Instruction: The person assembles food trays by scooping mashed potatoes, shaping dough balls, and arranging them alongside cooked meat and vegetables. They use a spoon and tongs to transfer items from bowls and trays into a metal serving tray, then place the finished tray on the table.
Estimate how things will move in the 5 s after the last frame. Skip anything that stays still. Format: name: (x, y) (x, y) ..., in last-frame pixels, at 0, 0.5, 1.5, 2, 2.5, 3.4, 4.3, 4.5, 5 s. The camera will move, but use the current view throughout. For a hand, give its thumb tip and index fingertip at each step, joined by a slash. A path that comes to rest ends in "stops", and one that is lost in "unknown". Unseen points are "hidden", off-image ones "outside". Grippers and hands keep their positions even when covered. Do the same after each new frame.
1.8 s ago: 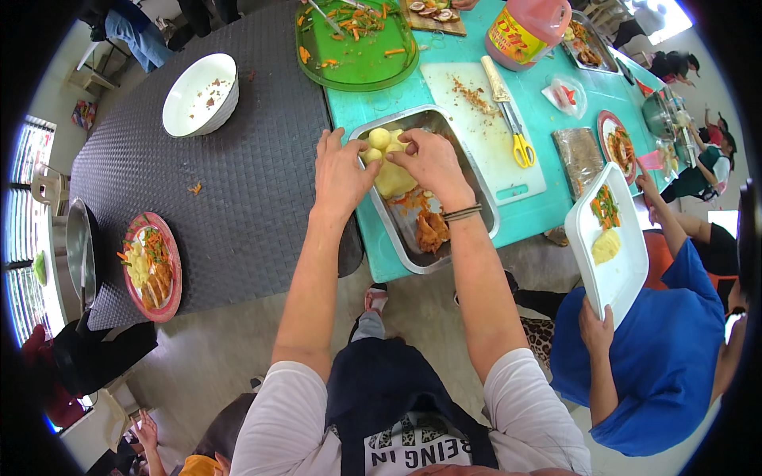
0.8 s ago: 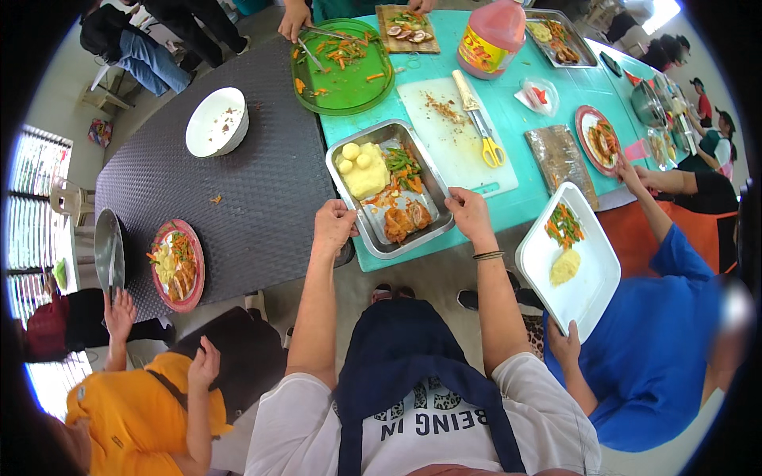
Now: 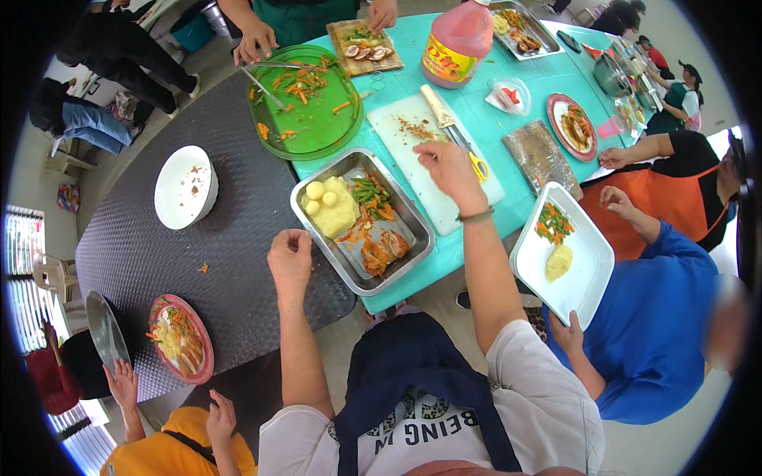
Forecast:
metal tongs: (267, 76) (267, 76) (259, 95) (316, 108) (317, 154) (339, 84) (327, 91) (308, 126) (302, 125)
left hand: (305, 235)/(300, 237) (288, 212)/(282, 200) (255, 109)/(254, 116) (263, 131)/(268, 126) (254, 140)/(258, 137) (209, 120)/(206, 113) (285, 164)/(272, 161) stops
right hand: (424, 159)/(421, 152) (465, 139)/(469, 139) (401, 172)/(400, 167) (377, 154)/(375, 107) (349, 178)/(345, 128) (363, 117)/(382, 95) (347, 104)/(352, 98) (335, 130)/(340, 120) (327, 131)/(332, 121)

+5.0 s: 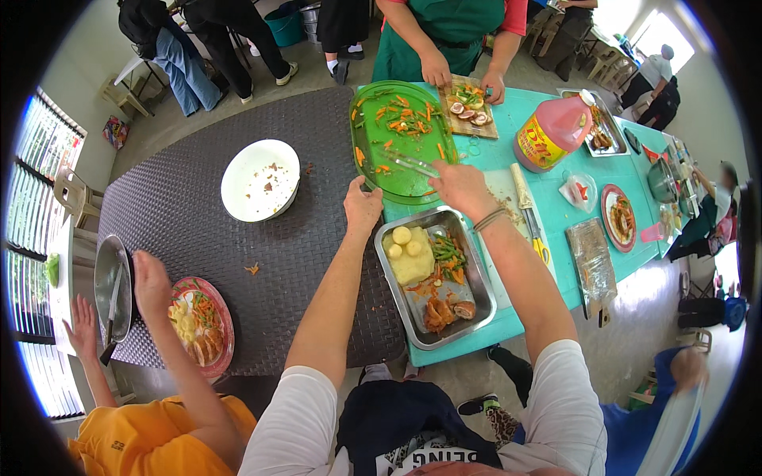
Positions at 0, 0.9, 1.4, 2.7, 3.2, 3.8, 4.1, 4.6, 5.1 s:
metal tongs: (417, 167) (390, 169) (419, 144) (440, 144) (455, 173) (461, 158) (441, 148) (428, 136) (412, 128)
left hand: (377, 191)/(361, 177) (373, 193)/(355, 179) (368, 192)/(353, 180) (358, 265)/(346, 251) (359, 245)/(351, 237) (372, 197)/(351, 187) (375, 198)/(356, 187) (374, 200)/(359, 189) (378, 199)/(362, 191)
right hand: (433, 178)/(439, 170) (403, 182)/(413, 185) (434, 160)/(444, 158) (461, 145)/(461, 142) (480, 179)/(478, 177) (483, 177)/(491, 156) (456, 166)/(469, 159) (437, 153)/(444, 145) (429, 141)/(442, 146)

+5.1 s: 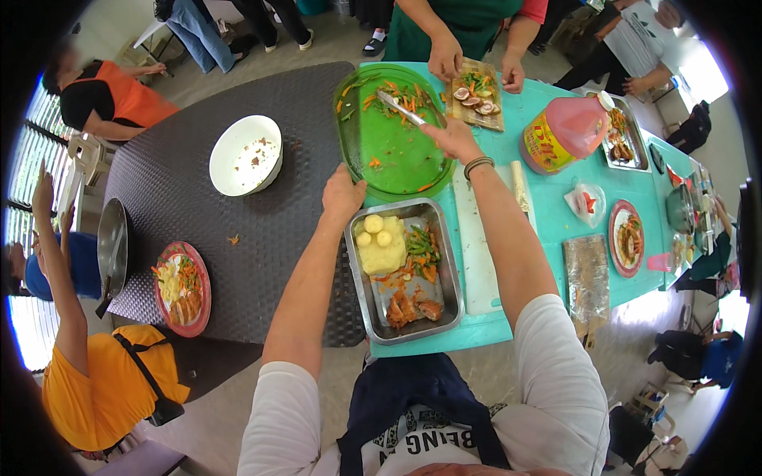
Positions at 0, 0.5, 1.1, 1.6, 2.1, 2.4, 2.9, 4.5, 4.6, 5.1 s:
metal tongs: (406, 112) (415, 113) (426, 122) (434, 120) (440, 135) (441, 140) (443, 152) (458, 278) (457, 277) (455, 286)
clump of cooked carrots and green beans: hidden hidden hidden (414, 98) (413, 109) (415, 114) (410, 119) (428, 240) (424, 238) (420, 237)
left hand: (362, 183)/(347, 173) (363, 183)/(349, 174) (361, 182)/(346, 173) (359, 184)/(338, 166) (351, 193)/(332, 175) (348, 202)/(331, 185) (350, 212)/(335, 193) (356, 290)/(342, 268) (357, 290)/(343, 268) (362, 293)/(348, 270)
right hand: (421, 128)/(438, 133) (422, 135)/(438, 128) (435, 141)/(444, 136) (447, 140)/(450, 139) (453, 158)/(461, 150) (454, 162)/(462, 153) (462, 183)/(464, 175) (473, 307)/(479, 295) (473, 308)/(479, 296) (474, 320)/(482, 302)

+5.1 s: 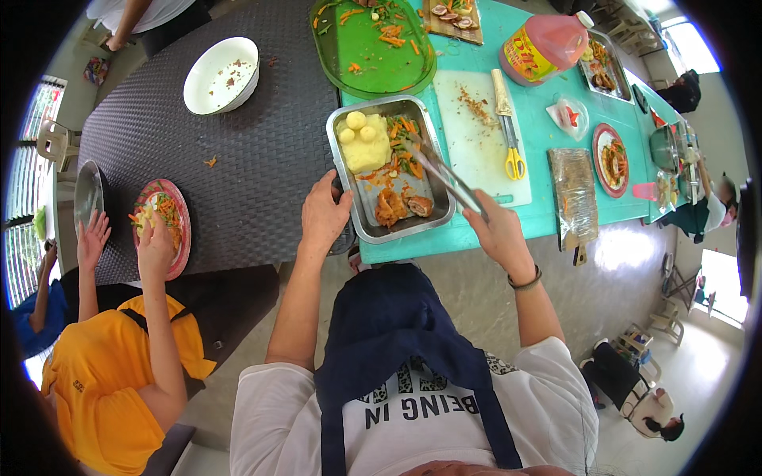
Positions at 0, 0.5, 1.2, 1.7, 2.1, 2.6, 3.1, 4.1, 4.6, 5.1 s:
metal tongs: (446, 177) (451, 169) (446, 165) (441, 186) (442, 185) (440, 159) (447, 177) (439, 181) (481, 132) (424, 49)
left hand: (349, 195)/(332, 174) (350, 195)/(333, 172) (351, 193)/(335, 172) (352, 195)/(337, 171) (353, 195)/(338, 171) (353, 195)/(337, 170) (353, 192)/(336, 168) (353, 192)/(336, 168) (324, 158)/(318, 156) (342, 95)/(334, 91)
right hand: (469, 212)/(475, 195) (468, 202)/(475, 182) (479, 204)/(483, 170) (466, 215)/(475, 184) (463, 215)/(473, 183) (459, 189)/(465, 165) (467, 207)/(476, 183) (461, 212)/(473, 184) (502, 172)/(510, 150) (451, 66)/(451, 52)

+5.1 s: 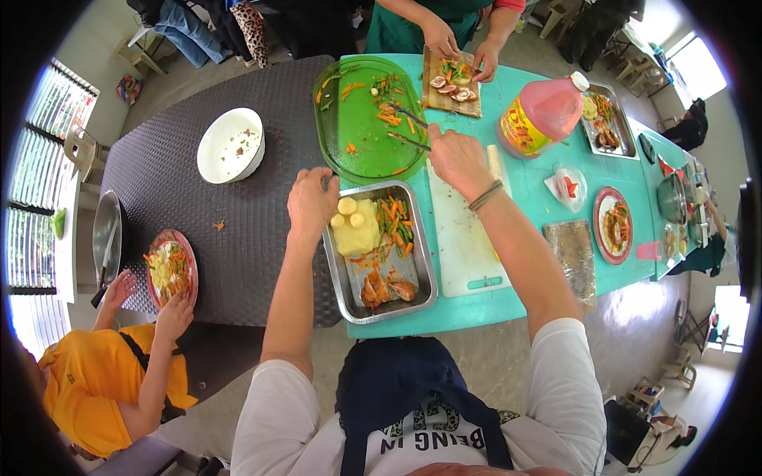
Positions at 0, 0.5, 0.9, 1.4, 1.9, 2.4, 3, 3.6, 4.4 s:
metal tongs: (413, 131) (410, 96) (403, 90) (409, 97) (420, 108) (386, 202) (377, 217) (377, 228) (412, 247)
few orange carrot sticks: (388, 115) (388, 115) (388, 115) (385, 118) (381, 126) (345, 226) (344, 236) (350, 242) (354, 238)
left hand: (334, 179)/(327, 174) (303, 221)/(299, 213) (287, 235)/(283, 228) (285, 236)/(280, 227) (293, 245)/(289, 236) (303, 264)/(298, 254) (324, 263)/(318, 251) (339, 244)/(336, 236) (346, 244)/(344, 241)
right hand: (439, 148)/(440, 132) (437, 94)/(438, 83) (428, 78)/(427, 73) (431, 83)/(437, 84) (459, 89)/(454, 87) (425, 191)/(415, 181) (423, 213)/(408, 196) (424, 225)/(402, 203) (455, 266)/(448, 240)

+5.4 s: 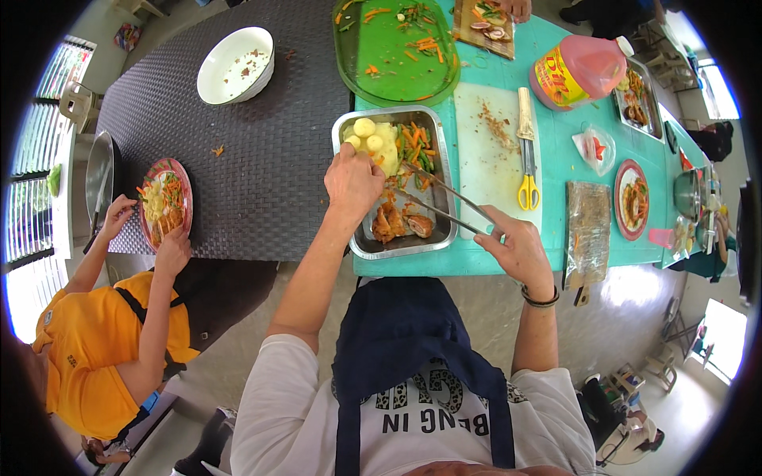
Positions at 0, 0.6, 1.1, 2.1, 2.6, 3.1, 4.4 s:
left hand: (373, 170)/(366, 170) (373, 170)/(367, 170) (376, 168)/(364, 167) (364, 167)/(351, 168) (354, 169)/(347, 171) (360, 170)/(350, 169) (378, 169)/(365, 169)

